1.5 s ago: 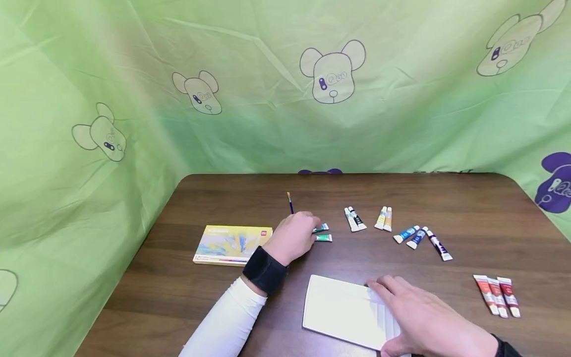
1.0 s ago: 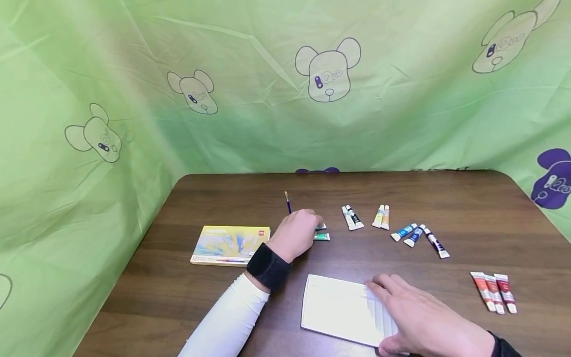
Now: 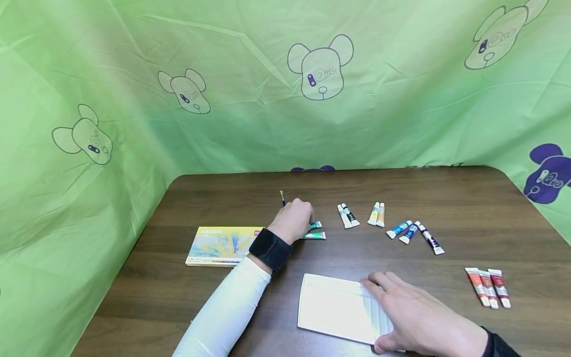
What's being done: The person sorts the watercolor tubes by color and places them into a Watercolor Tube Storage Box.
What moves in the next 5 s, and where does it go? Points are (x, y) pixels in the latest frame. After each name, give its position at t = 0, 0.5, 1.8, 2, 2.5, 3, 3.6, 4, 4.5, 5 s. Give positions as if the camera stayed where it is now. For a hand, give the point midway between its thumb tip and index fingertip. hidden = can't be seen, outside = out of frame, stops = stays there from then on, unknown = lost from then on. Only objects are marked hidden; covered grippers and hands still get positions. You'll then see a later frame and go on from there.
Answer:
dark green paint tube: (313, 226) (313, 225) (309, 248) (310, 263) (315, 289) (313, 291) stops
white plastic paint tray: (346, 309) (346, 309) (346, 300) stops
left hand: (314, 225) (310, 225) (312, 252) (314, 269) (320, 298) (318, 302) (321, 303) (321, 306) (315, 305) (315, 305)
right hand: (372, 319) (371, 319) (374, 307) (373, 309) (374, 306) stops

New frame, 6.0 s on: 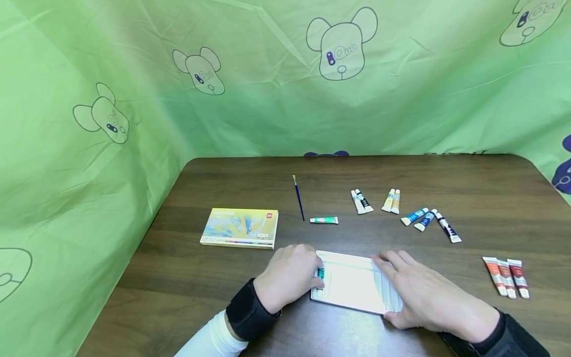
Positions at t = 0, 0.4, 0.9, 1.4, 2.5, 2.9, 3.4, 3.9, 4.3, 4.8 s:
light green paint tube: (324, 220) (324, 220) (324, 220) (330, 221) (330, 230) (332, 231) (334, 233) (333, 233) (336, 260) hidden
left hand: (325, 286) (326, 286) (330, 227) (335, 224) (335, 229) (338, 233) (339, 234) (339, 234) (342, 261) (335, 277)

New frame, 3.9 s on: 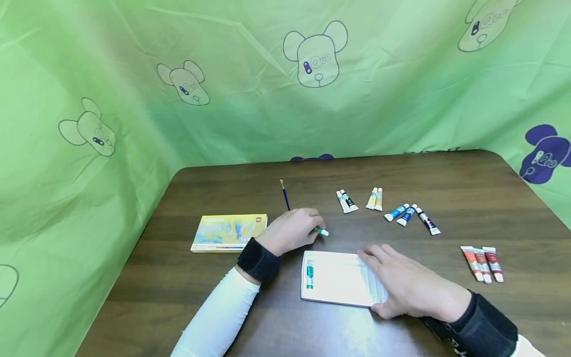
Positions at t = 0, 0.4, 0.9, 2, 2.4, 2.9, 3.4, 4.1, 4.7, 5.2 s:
light green paint tube: (319, 231) (322, 256) hidden hidden hidden hidden hidden (316, 280) (316, 274) (316, 275)
left hand: (326, 233) (328, 258) (322, 274) (318, 281) (319, 283) (320, 285) (320, 285) (318, 275) (320, 267) (316, 270)

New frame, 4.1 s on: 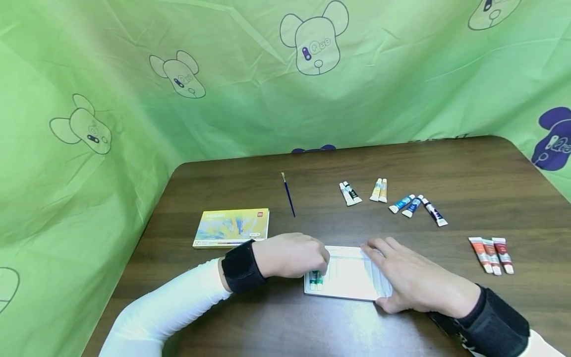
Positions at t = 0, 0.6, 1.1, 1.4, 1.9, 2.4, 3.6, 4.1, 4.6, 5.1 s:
white paint tube: (345, 194) (345, 194) (345, 194) (345, 194) (345, 194) (345, 194) (347, 199) (345, 202) (339, 201) (337, 207)
left hand: (322, 271) (323, 263) (319, 265) (320, 265) (331, 247) (342, 219) (353, 199) (353, 205) (345, 207) (343, 208)

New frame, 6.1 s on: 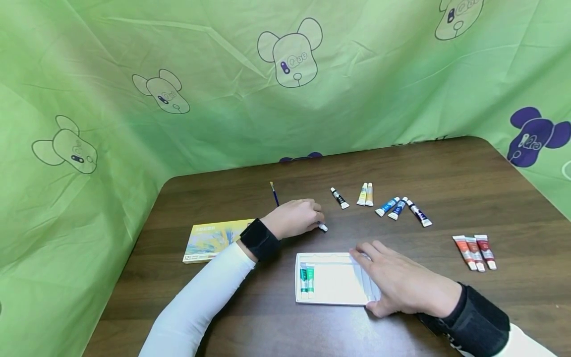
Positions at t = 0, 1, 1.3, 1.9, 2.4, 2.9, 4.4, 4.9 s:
white paint tube: (321, 226) hidden hidden hidden hidden hidden (316, 277) (316, 277)
left hand: (326, 226) (317, 274) (319, 285) (318, 288) (318, 287) (317, 288) (331, 240) (338, 210)

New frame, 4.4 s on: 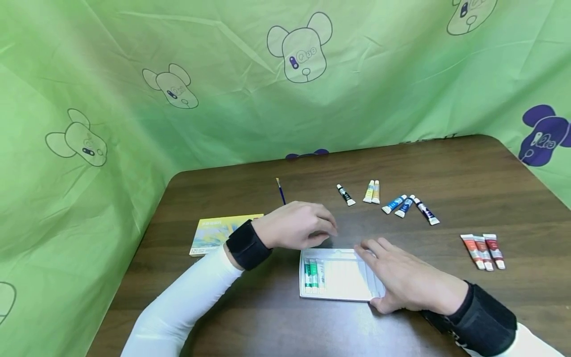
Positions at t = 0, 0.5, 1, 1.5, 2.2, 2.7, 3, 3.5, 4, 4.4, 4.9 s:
black paint tube: (345, 194) (345, 194) (348, 198) (349, 199) (338, 201) (335, 203) (335, 207) (336, 210) (330, 223) (329, 254) hidden
left hand: (338, 237) (344, 207) (355, 198) (356, 201) (351, 201) (343, 203) (343, 209) (343, 213) (337, 224) (334, 254) (333, 275)

